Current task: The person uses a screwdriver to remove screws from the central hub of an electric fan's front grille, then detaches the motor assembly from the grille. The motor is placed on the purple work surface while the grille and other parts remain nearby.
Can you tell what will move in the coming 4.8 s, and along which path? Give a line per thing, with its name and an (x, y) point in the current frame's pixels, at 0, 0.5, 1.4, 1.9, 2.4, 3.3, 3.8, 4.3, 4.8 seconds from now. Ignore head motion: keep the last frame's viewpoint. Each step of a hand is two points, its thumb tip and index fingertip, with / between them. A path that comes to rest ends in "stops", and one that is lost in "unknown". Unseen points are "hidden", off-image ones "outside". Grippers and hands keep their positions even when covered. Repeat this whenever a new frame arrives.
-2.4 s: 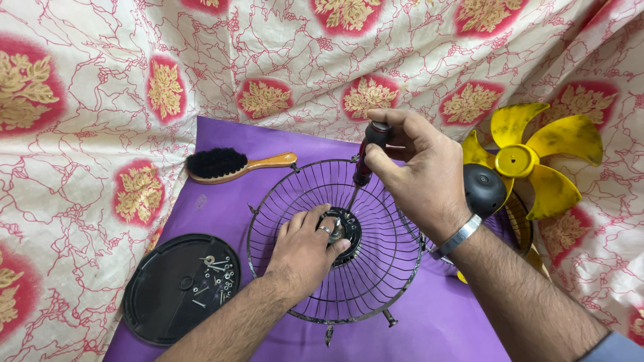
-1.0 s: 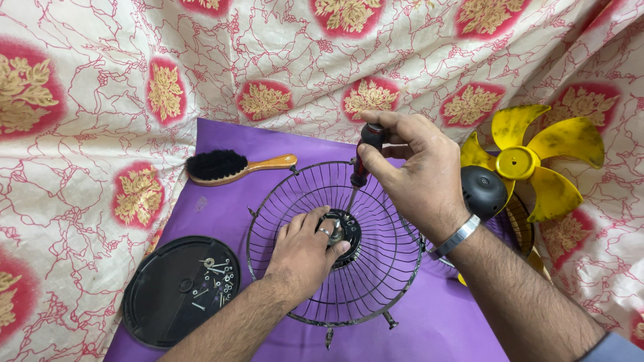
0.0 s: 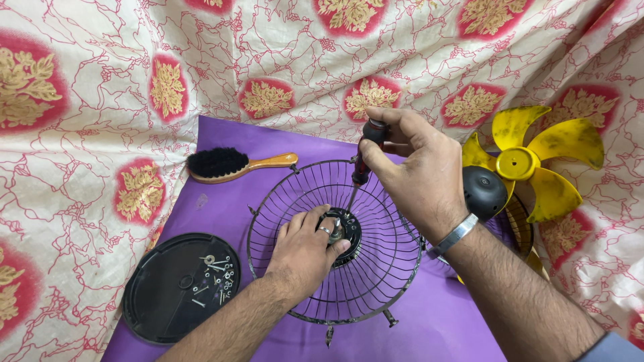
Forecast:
right hand: (365, 145)/(371, 114) (368, 146)/(378, 115) (360, 146)/(375, 127) (359, 146)/(373, 121) (362, 140)/(368, 118) (358, 142)/(370, 114) (361, 141)/(363, 114) (363, 138)/(369, 110) (361, 136)/(370, 115)

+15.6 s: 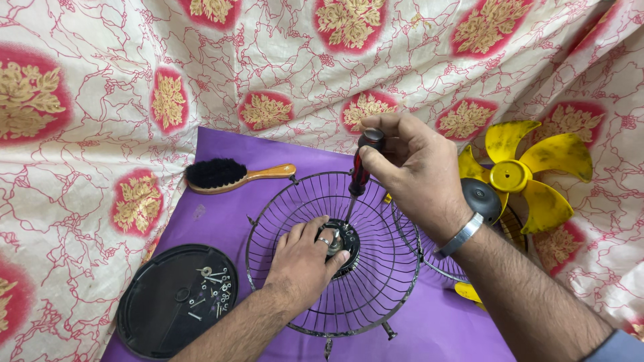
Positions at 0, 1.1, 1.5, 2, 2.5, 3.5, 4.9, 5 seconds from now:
red and black handled screwdriver: (360, 176) (361, 177) (359, 176) (362, 174) (361, 175) (419, 195) (356, 274) (356, 274)
right hand: (361, 150)/(363, 124) (358, 154)/(370, 128) (354, 153)/(364, 130) (362, 147)/(375, 125) (358, 146)/(371, 133) (452, 197)/(460, 204) (348, 228)/(339, 224) (346, 226)/(337, 212)

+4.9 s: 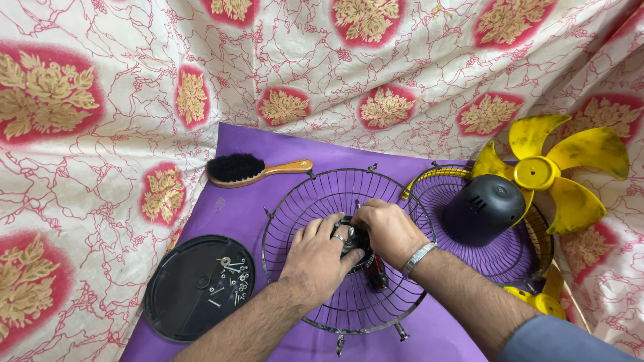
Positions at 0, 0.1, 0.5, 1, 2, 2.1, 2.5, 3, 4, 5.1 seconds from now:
red and black handled screwdriver: (373, 267) (373, 267) (373, 267) (373, 267) (373, 267) (373, 267) (373, 267) (373, 267) (373, 267) (438, 229)
small silver screw: hidden hidden hidden (346, 224) (243, 234) hidden hidden hidden hidden hidden
left hand: (359, 255)/(344, 227) (358, 255)/(345, 227) (359, 255)/(344, 227) (352, 244)/(340, 219) (234, 235)/(231, 235) (209, 251)/(205, 252) (206, 257)/(206, 248) (336, 266)/(343, 229) (346, 237)/(333, 235) (345, 234)/(338, 231)
right hand: (364, 226)/(356, 222) (363, 224)/(354, 210) (356, 212)/(356, 208) (354, 228)/(351, 226) (337, 238)/(337, 225) (338, 238)/(336, 222) (340, 237)/(339, 227) (350, 244)/(353, 234) (419, 278)/(426, 266) (425, 218)/(446, 190)

